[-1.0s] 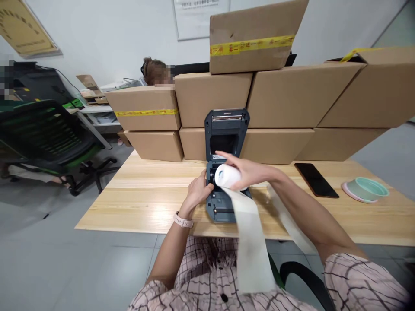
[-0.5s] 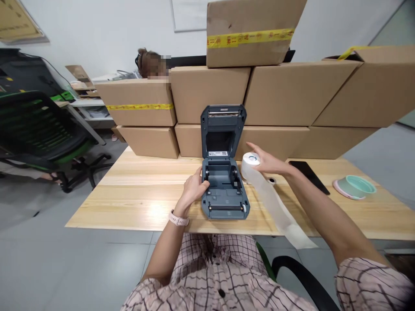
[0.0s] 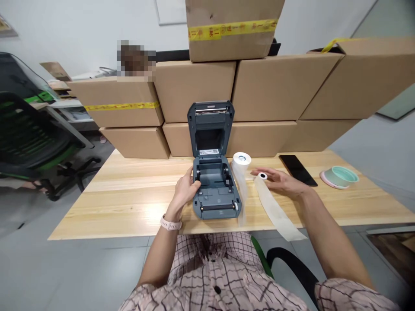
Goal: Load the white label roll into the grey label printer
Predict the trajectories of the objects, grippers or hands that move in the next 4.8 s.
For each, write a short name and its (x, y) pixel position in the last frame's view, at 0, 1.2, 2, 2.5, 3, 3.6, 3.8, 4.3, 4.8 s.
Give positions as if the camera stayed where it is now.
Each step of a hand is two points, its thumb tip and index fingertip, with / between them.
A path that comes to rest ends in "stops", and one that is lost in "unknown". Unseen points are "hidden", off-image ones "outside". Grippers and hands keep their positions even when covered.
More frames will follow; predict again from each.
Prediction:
grey label printer: (215, 167) (215, 167) (215, 167) (215, 167) (215, 167) (216, 185) stops
small white paper roll with black core: (261, 180) (213, 184) (210, 183) (212, 183) stops
left hand: (197, 183)/(197, 166) (201, 182)/(197, 166) (203, 181)/(196, 166) (202, 179)/(191, 165) (239, 270)/(244, 246) (182, 212)/(186, 212) (201, 195)/(191, 178) (198, 203)/(187, 184) (192, 206)/(187, 193)
right hand: (265, 181)/(256, 169) (221, 259)/(205, 209) (225, 226)/(206, 215) (229, 227)/(207, 216) (247, 104)/(230, 101) (230, 195)/(217, 181) (230, 199)/(218, 183) (227, 201)/(215, 191) (234, 208)/(220, 183)

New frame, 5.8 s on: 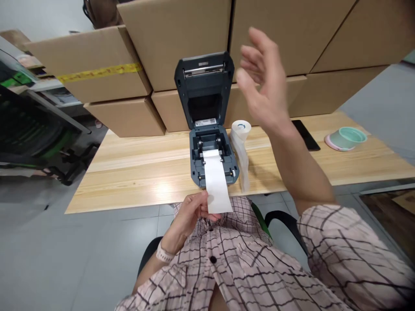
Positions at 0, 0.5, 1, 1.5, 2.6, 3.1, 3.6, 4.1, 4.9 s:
small white paper roll with black core: (211, 154) (211, 154) (211, 154) (211, 154) (211, 154) (210, 154) (227, 147) (263, 149) (263, 150)
left hand: (211, 192)/(219, 207) (228, 195)/(228, 198) (227, 198)/(227, 203) (227, 199)/(226, 205) (220, 201)/(221, 225) (203, 150)/(194, 135) (196, 154)/(193, 132) stops
right hand: (238, 74)/(241, 36) (232, 185)/(227, 179) (230, 185)/(226, 183) (230, 188)/(220, 188) (236, 157)/(226, 148) (208, 154)/(205, 154) (236, 152)/(213, 141) (259, 156)/(255, 144) (247, 130)/(227, 123)

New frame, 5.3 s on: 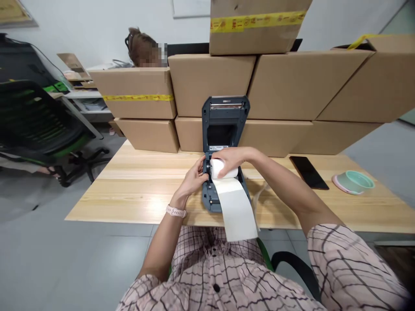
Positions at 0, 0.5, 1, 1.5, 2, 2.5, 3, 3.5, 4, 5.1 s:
grey label printer: (223, 158) (223, 158) (223, 158) (223, 158) (226, 170) (223, 178) (226, 178) (225, 180) (226, 178) (224, 158)
left hand: (209, 177)/(207, 155) (209, 175)/(207, 156) (208, 173)/(209, 157) (241, 223)/(241, 198) (240, 233)/(250, 228) (219, 181)/(201, 162) (217, 190)/(196, 170) (226, 226)/(216, 237) (207, 206)/(200, 184) (210, 175)/(205, 159)
right hand: (218, 180)/(213, 166) (225, 201)/(216, 187) (217, 228)/(213, 199) (271, 111)/(260, 104) (268, 151)/(242, 140) (246, 200)/(232, 186) (247, 195)/(230, 188) (224, 204)/(222, 189) (253, 200)/(247, 179) (230, 124)/(245, 92)

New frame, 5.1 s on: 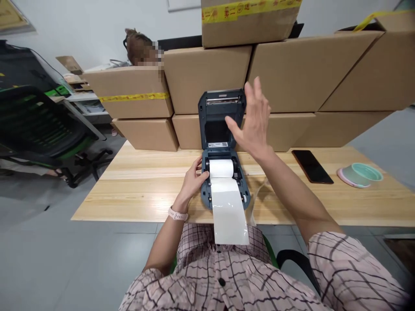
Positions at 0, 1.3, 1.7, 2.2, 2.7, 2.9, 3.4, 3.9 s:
large white label roll: (221, 168) (248, 156) stops
small white paper roll with black core: (276, 178) (276, 178) (274, 178) (229, 171) (223, 171) (221, 171) stops
left hand: (209, 172)/(204, 156) (207, 174)/(211, 164) (208, 175)/(211, 163) (208, 174)/(211, 162) (209, 172)/(209, 160) stops
right hand: (227, 120)/(241, 85) (245, 162)/(242, 136) (276, 181)/(267, 167) (230, 178)/(221, 168) unknown

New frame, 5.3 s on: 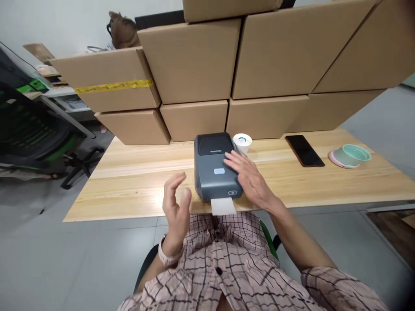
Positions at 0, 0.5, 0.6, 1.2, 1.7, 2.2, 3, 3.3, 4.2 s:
grey label printer: (217, 167) (217, 166) (217, 166) (218, 169) (216, 150) (215, 146) stops
small white paper roll with black core: hidden hidden hidden hidden (215, 162) (214, 162) (258, 153) (270, 159) (270, 160)
left hand: (188, 189)/(188, 178) (208, 173)/(190, 154) (205, 176)/(189, 158) (191, 185)/(188, 176) (207, 166)/(199, 152) (207, 163)/(198, 145) (200, 166)/(198, 145) (200, 165)/(199, 145) (200, 167)/(197, 143)
right hand: (240, 173)/(223, 159) (238, 178)/(223, 166) (236, 177)/(222, 168) (239, 195)/(231, 163) (226, 105)/(238, 64) (217, 159)/(210, 158) (257, 164)/(241, 149) (269, 165)/(264, 152) (246, 149)/(235, 140)

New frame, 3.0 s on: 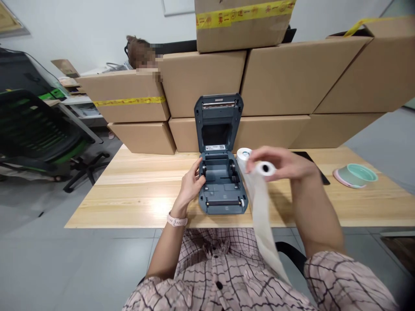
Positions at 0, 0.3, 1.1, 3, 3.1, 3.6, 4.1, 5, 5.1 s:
grey label printer: (220, 160) (220, 160) (220, 160) (220, 160) (219, 159) (221, 179) stops
large white label roll: (244, 158) (244, 158) (249, 160) (219, 171) stops
small white paper roll with black core: (263, 170) (274, 175) stops
right hand: (262, 181)/(246, 164) (274, 181)/(268, 167) (250, 164)/(239, 154) (242, 95)/(243, 76) (237, 80)/(222, 85) (239, 203)/(228, 184) (240, 205)/(225, 193) (223, 196)/(219, 189) (231, 198)/(226, 185)

